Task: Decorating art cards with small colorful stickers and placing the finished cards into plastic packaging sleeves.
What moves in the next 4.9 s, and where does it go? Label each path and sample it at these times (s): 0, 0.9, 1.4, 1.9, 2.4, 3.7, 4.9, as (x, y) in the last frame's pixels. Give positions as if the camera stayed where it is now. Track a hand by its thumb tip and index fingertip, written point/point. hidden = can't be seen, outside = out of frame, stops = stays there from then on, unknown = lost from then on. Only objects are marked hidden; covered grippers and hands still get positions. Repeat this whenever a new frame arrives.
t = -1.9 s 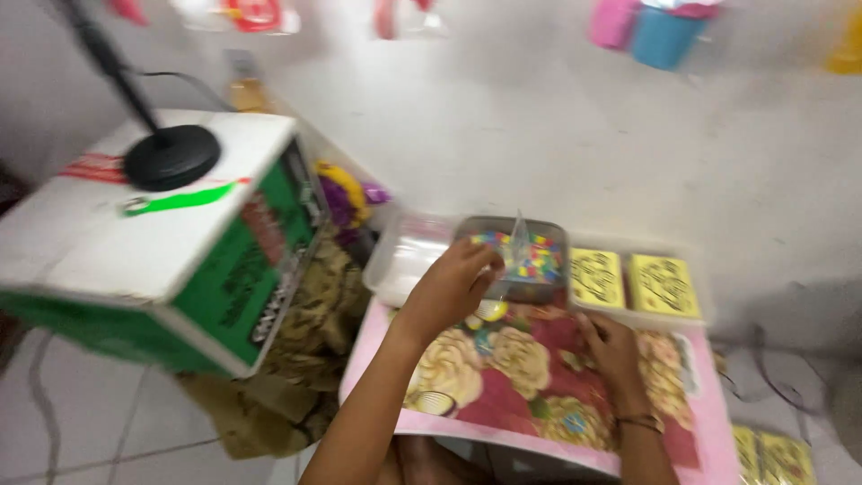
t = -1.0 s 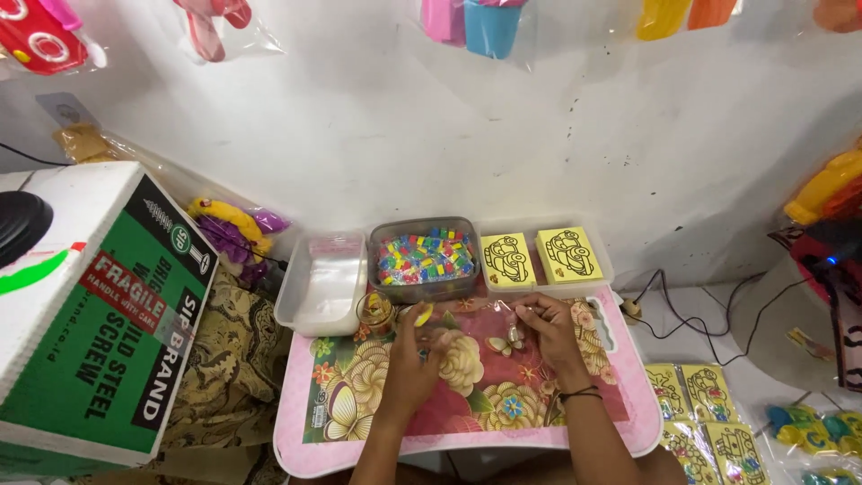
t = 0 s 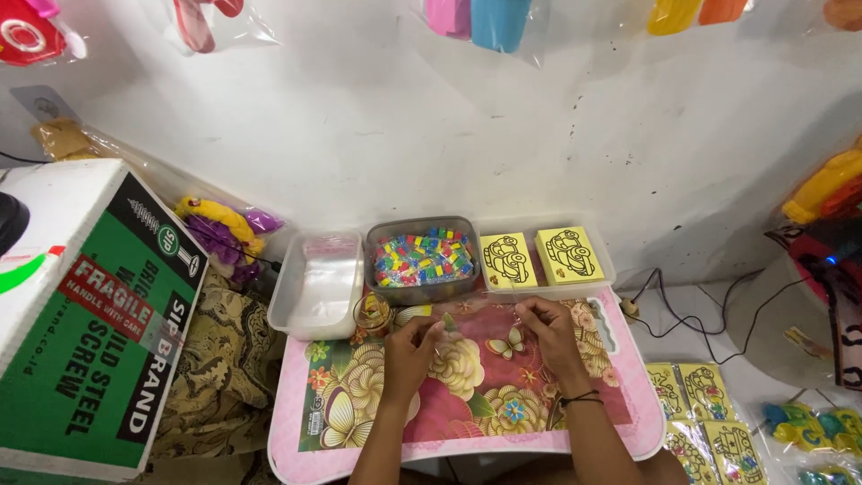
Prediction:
clear plastic sleeve: (480, 323) (481, 323) (480, 328) (483, 322) (479, 323) (458, 316) (463, 324)
yellow card with car drawing: (506, 260) (506, 260) (506, 260) (506, 260) (506, 260) (506, 260) (520, 248)
right hand: (518, 307)/(514, 318) (534, 298)/(510, 336) (508, 311)/(498, 310) (522, 298)/(506, 319) (515, 309)/(500, 328) (563, 258)/(561, 261) (533, 257)/(543, 266)

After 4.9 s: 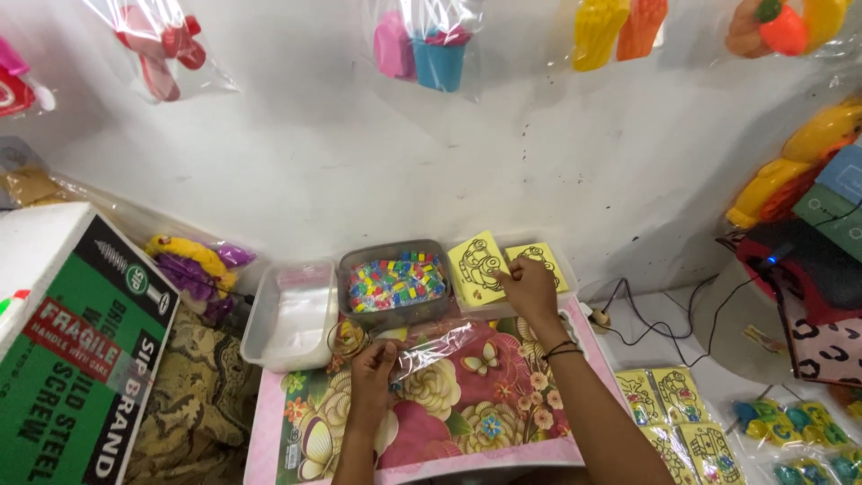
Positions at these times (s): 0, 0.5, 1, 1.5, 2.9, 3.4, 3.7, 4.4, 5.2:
yellow card with car drawing: (480, 268) (480, 273) (476, 275) (476, 274) (478, 273) (480, 271) (501, 252) (508, 305) (502, 313)
right hand: (497, 276)/(507, 284) (490, 284)/(510, 296) (486, 284)/(507, 282) (488, 286)/(506, 299) (494, 286)/(504, 261) (498, 280)/(505, 288) (512, 277)/(524, 249) (515, 316)/(536, 302) (511, 329)/(525, 308)

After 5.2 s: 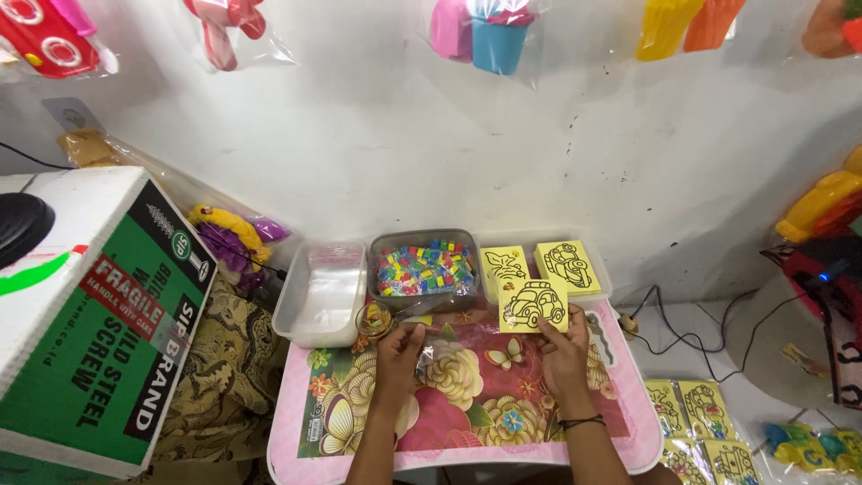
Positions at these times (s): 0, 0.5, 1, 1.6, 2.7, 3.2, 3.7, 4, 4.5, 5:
yellow card with car drawing: (533, 306) (519, 312) (498, 323) (472, 330) (463, 333) stops
left hand: (421, 331)/(429, 330) (429, 334)/(439, 335) (437, 341)/(448, 347) (442, 351)/(443, 337) (440, 345)/(440, 331) (439, 346)/(440, 330) (429, 338)/(438, 330) stops
right hand: (541, 323)/(556, 303) (531, 326)/(539, 304) (515, 333)/(524, 314) (508, 332)/(508, 321) (498, 342)/(499, 324) (498, 341)/(493, 326) (510, 336)/(501, 319) (509, 336)/(502, 310) (507, 338)/(495, 324) (506, 341)/(497, 325)

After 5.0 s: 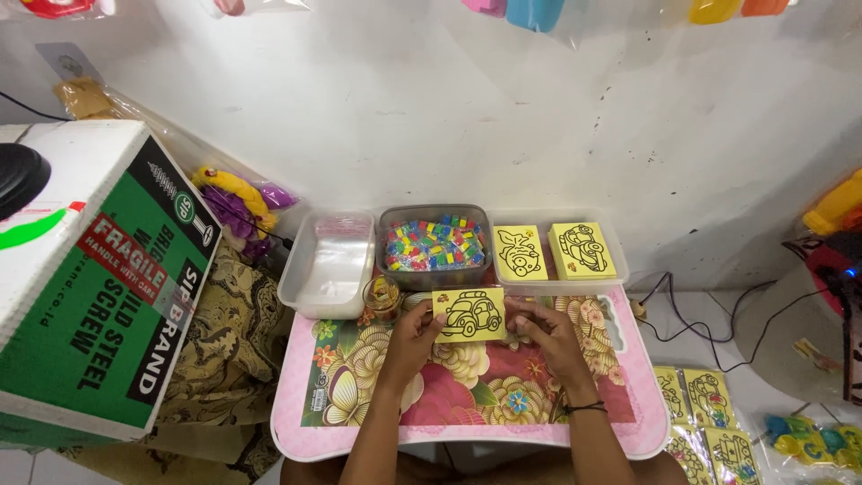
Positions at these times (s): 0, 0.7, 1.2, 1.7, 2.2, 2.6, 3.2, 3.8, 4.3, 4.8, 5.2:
right hand: (517, 321)/(508, 304) (525, 313)/(511, 301) (537, 301)/(526, 312) (532, 301)/(528, 312) (555, 297)/(551, 308) (553, 297)/(541, 304) (521, 310)/(530, 315) (517, 309)/(534, 317) (524, 308)/(540, 317) (531, 305)/(532, 310) (532, 305)/(536, 307)

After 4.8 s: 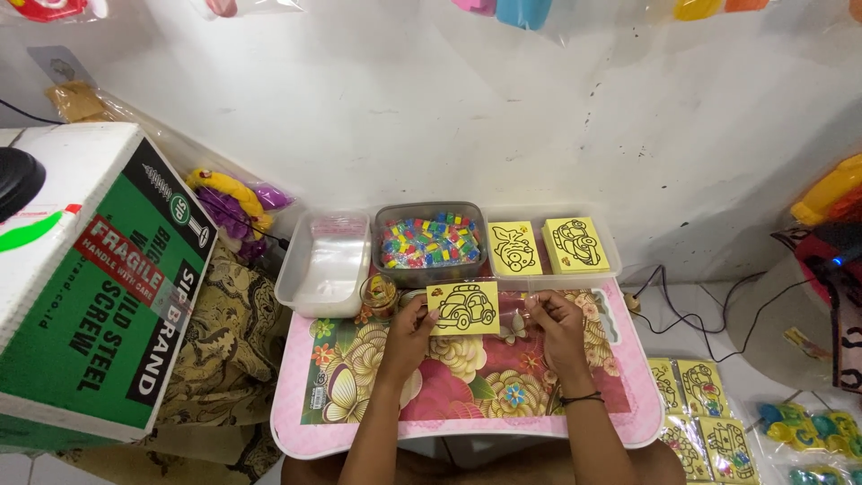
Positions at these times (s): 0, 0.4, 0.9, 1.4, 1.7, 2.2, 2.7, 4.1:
small strip of colorful stickers: hidden hidden hidden hidden hidden (451, 227) (468, 220) (518, 298)
right hand: (527, 301)/(528, 306) (528, 300)/(531, 303) (552, 253)/(546, 263) (397, 259)/(411, 276) (399, 258)/(425, 279) (452, 247)/(444, 225) (471, 223)/(474, 213) (509, 305)/(518, 294)

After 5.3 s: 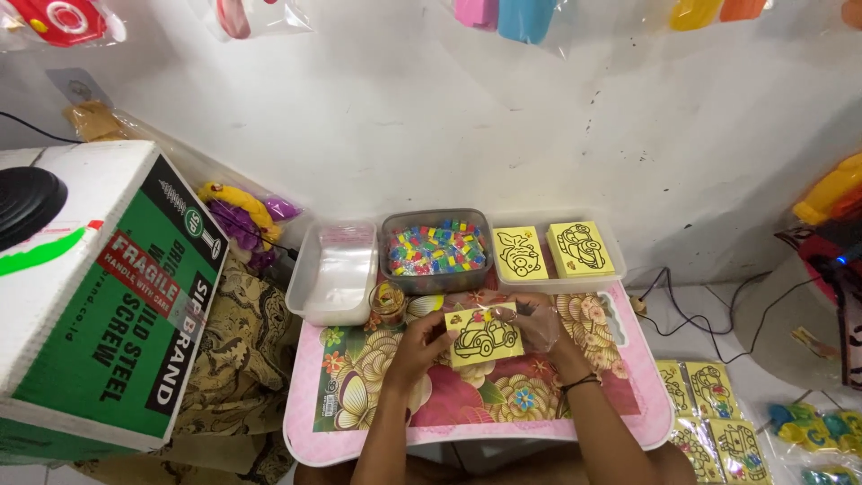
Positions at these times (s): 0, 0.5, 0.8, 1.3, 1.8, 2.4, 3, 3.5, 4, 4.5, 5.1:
small strip of colorful stickers: (488, 318) (470, 319) (473, 317) (473, 315) (473, 323) (477, 322) (476, 328) stops
right hand: (493, 314)/(504, 320) (485, 324)/(492, 328) (495, 317)/(502, 310) (501, 316)/(500, 310) (488, 330)/(493, 322) (489, 328)/(492, 323) (489, 332)/(493, 326) (483, 336)/(489, 316) (484, 341)/(489, 324) (479, 341)/(484, 324) (480, 337)/(483, 320)

